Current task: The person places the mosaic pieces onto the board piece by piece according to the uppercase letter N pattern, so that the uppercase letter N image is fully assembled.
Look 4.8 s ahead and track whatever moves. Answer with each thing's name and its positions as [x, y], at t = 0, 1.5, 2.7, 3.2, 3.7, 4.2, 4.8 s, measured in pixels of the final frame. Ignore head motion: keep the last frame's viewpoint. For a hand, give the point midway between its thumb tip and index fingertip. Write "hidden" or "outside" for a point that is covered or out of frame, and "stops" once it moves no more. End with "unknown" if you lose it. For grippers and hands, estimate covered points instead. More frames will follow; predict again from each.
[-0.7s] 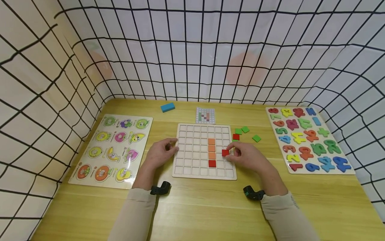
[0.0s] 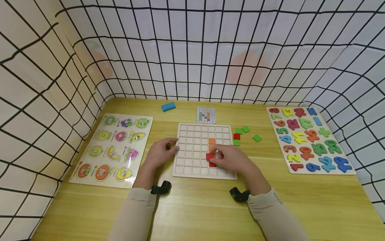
right hand: [213, 158] [208, 155] [236, 140] [244, 138] [244, 139] [243, 138] [241, 137]

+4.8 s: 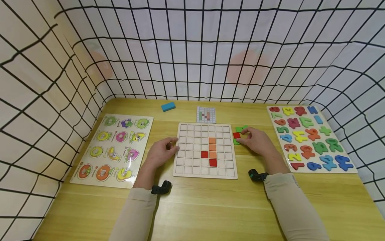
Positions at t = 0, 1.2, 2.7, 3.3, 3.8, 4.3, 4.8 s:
red square tile: [236, 135] [236, 135] [236, 135] [237, 135] [233, 135] [222, 142] [210, 147]
right hand: [241, 137] [240, 135] [240, 136] [240, 135] [236, 137] [225, 143] [212, 149]

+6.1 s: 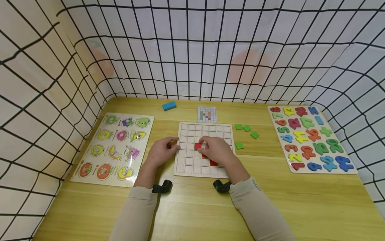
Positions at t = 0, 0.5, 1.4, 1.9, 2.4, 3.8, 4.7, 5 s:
right hand: [201, 147] [201, 146] [224, 139] [240, 139] [242, 145] stops

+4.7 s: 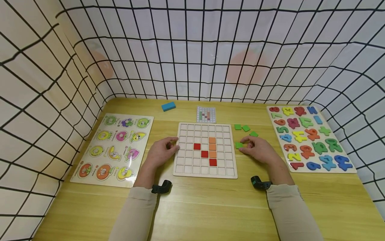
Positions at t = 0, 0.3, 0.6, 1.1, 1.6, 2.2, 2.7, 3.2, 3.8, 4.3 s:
green square tile: [239, 145] [239, 145] [240, 144] [234, 140] [219, 141] [204, 142] [198, 139] [191, 140] stops
right hand: [242, 146] [243, 146] [243, 145] [236, 141] [221, 142] [207, 143] [200, 140] [194, 140] [193, 139] [195, 137]

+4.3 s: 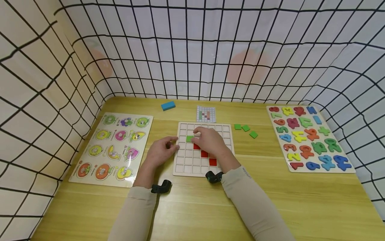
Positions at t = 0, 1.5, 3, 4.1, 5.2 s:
green square tile: [253, 135] [253, 135] [254, 135] [247, 132] [213, 140]
right hand: [195, 136] [244, 132] [255, 134] [248, 132] [214, 141]

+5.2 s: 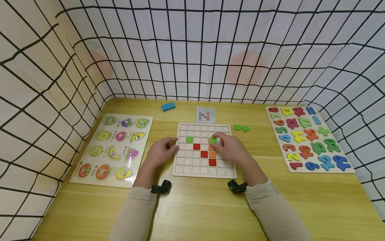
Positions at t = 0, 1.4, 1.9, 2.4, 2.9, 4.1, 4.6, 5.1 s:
green square tile: [213, 141] [189, 146] stops
right hand: [214, 141] [190, 146] [197, 142] [213, 136] [230, 134] [248, 127] stops

